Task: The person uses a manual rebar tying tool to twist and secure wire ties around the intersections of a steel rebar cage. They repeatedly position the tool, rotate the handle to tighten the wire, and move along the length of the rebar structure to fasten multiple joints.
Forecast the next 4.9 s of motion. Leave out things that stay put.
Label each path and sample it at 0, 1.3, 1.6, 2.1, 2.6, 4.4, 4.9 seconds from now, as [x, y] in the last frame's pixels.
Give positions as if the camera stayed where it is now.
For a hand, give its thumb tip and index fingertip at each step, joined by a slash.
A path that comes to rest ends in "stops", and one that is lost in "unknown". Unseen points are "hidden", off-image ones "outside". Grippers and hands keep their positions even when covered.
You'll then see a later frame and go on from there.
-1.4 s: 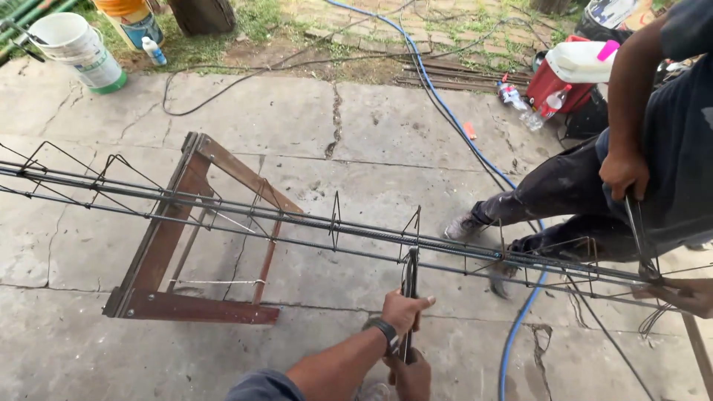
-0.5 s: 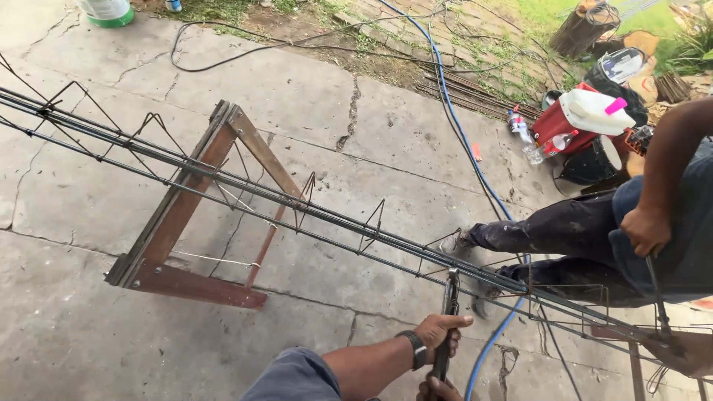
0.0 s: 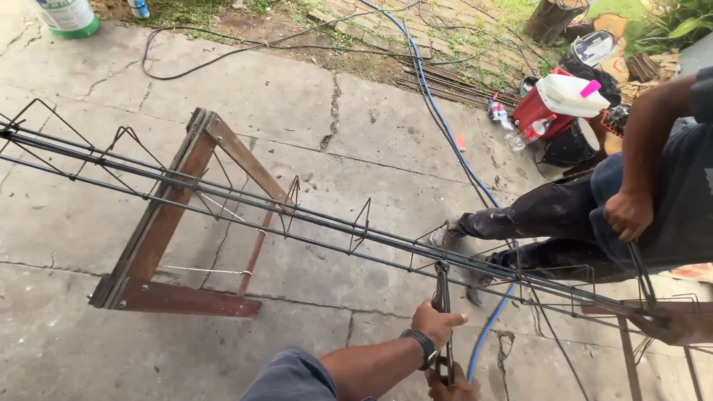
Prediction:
long steel tying pincers: [443, 317] [421, 325] [458, 324] [445, 369] [403, 376] hidden hidden
bundle of tie wire: hidden [417, 304] [379, 314] [398, 345] [368, 371] [369, 368] [351, 351]
left hand: [463, 314]/[429, 301] [410, 260]/[421, 282] [397, 278]/[405, 285] [398, 343]/[402, 347] [367, 373]/[373, 373] [366, 366]/[360, 376] [344, 349]/[348, 356]
right hand: [429, 368]/[439, 361] [435, 394]/[405, 374] outside/[438, 387] [416, 351]/[421, 346] [390, 376]/[394, 387] unknown

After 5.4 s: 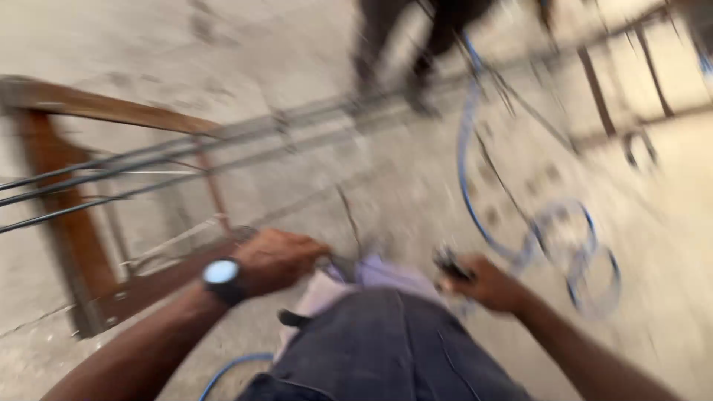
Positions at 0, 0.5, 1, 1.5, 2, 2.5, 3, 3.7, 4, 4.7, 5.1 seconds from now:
long steel tying pincers: [457, 273] [500, 230] [472, 153] [491, 158] [522, 100] [509, 83] [504, 80] [494, 98] [508, 95] [503, 86] [500, 90]
bundle of tie wire: [332, 262] [400, 239] [409, 185] [443, 165] [456, 129] [456, 128] [448, 134] [437, 142] [432, 145] [435, 151] [455, 153]
left hand: [314, 263]/[328, 260] [400, 234]/[404, 232] [410, 165]/[414, 161] [443, 129]/[442, 112] [461, 106]/[465, 102] [463, 103]/[461, 100] [458, 104]/[457, 85] [474, 101]/[463, 96] [470, 96]/[462, 103] [467, 94]/[464, 103] [466, 93]/[460, 109]
right hand: [448, 283]/[459, 291] [474, 217]/[481, 233] [461, 133]/[462, 142] [469, 148]/[473, 154] [507, 87]/[496, 94] [499, 61]/[480, 72] [487, 75]/[485, 80] [482, 99]/[491, 94] [488, 96]/[480, 88] [491, 68]/[472, 74] [488, 66]/[486, 79]

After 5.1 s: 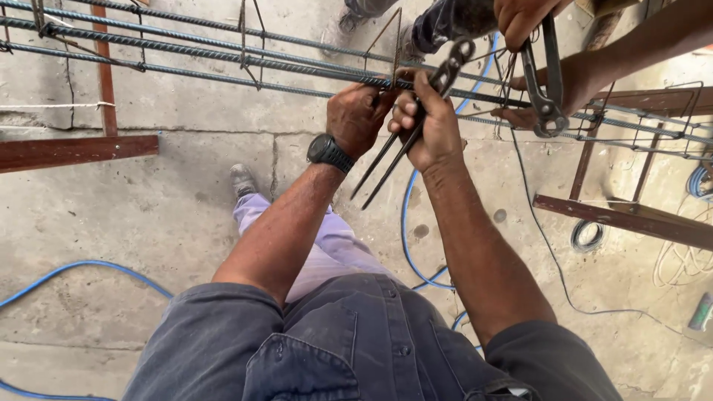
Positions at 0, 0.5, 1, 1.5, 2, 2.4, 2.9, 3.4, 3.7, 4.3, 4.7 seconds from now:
long steel tying pincers: [419, 114] [413, 117] [413, 112] [442, 131] [428, 194] [421, 180] [408, 186] [394, 172] [389, 177] [390, 165] [365, 177]
bundle of tie wire: [339, 164] [365, 184] [393, 206] [404, 213] [401, 217] [394, 215] [387, 211] [379, 183] [389, 189] [406, 199] [361, 199]
left hand: [392, 92]/[378, 109] [384, 94]/[375, 111] [393, 129]/[398, 142] [401, 122]/[412, 133] [403, 122]/[410, 142] [405, 121]/[408, 140] [404, 122]/[406, 140] [401, 136]/[391, 148] [427, 125]/[401, 142] [426, 156]/[400, 156] [401, 145]/[382, 156]
right hand: [418, 73]/[410, 89] [390, 98]/[397, 89] [383, 99]/[397, 89] [413, 101]/[417, 84] [422, 209]/[416, 202] [423, 196]/[408, 179] [402, 194]/[389, 209] [386, 194]/[391, 211] [367, 228]/[386, 219] [359, 238]/[367, 244] [335, 250]/[336, 250]

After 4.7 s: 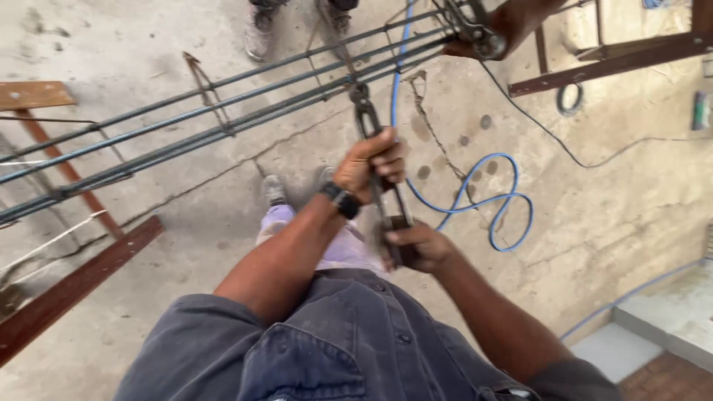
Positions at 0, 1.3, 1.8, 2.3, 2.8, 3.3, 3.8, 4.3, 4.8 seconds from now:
long steel tying pincers: [378, 169] [393, 154] [429, 210] [516, 235] [607, 262] [505, 283] [389, 296] [281, 391] outside
bundle of tie wire: [385, 189] [402, 200] [435, 232] [460, 241] [454, 235] [427, 294] [377, 373] outside outside
left hand: [397, 130]/[384, 146] [395, 130]/[396, 150] [438, 186]/[429, 204] [496, 212]/[489, 218] [470, 224]/[449, 246] [440, 290]/[413, 311] [379, 362]/[388, 384] outside outside
right hand: [384, 239]/[382, 238] [401, 233]/[414, 216] [451, 258]/[449, 249] [520, 284]/[500, 247] [568, 312]/[578, 281] [498, 274]/[483, 261] [367, 295]/[368, 297] outside/[260, 397] outside

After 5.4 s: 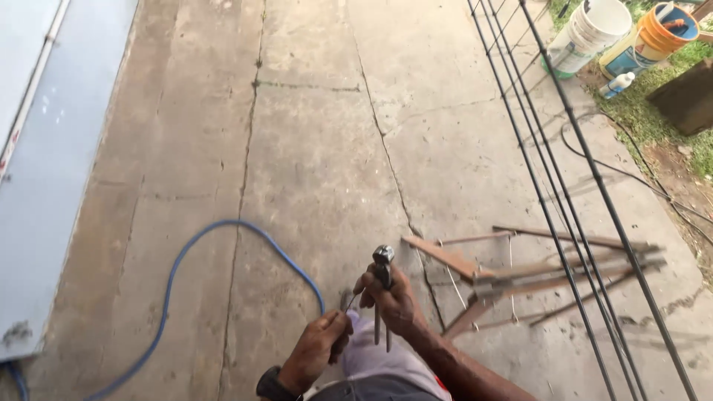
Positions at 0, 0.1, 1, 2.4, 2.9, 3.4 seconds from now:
long steel tying pincers: [382, 290] [383, 247] [352, 14] outside outside outside
bundle of tie wire: [340, 321] [336, 298] [254, 15] outside outside hidden
left hand: [349, 315]/[348, 336] [346, 276]/[350, 298] [254, 11]/[259, 28] outside outside unknown
right hand: [368, 275]/[365, 284] [367, 235]/[363, 246] [335, 10]/[340, 19] outside outside outside

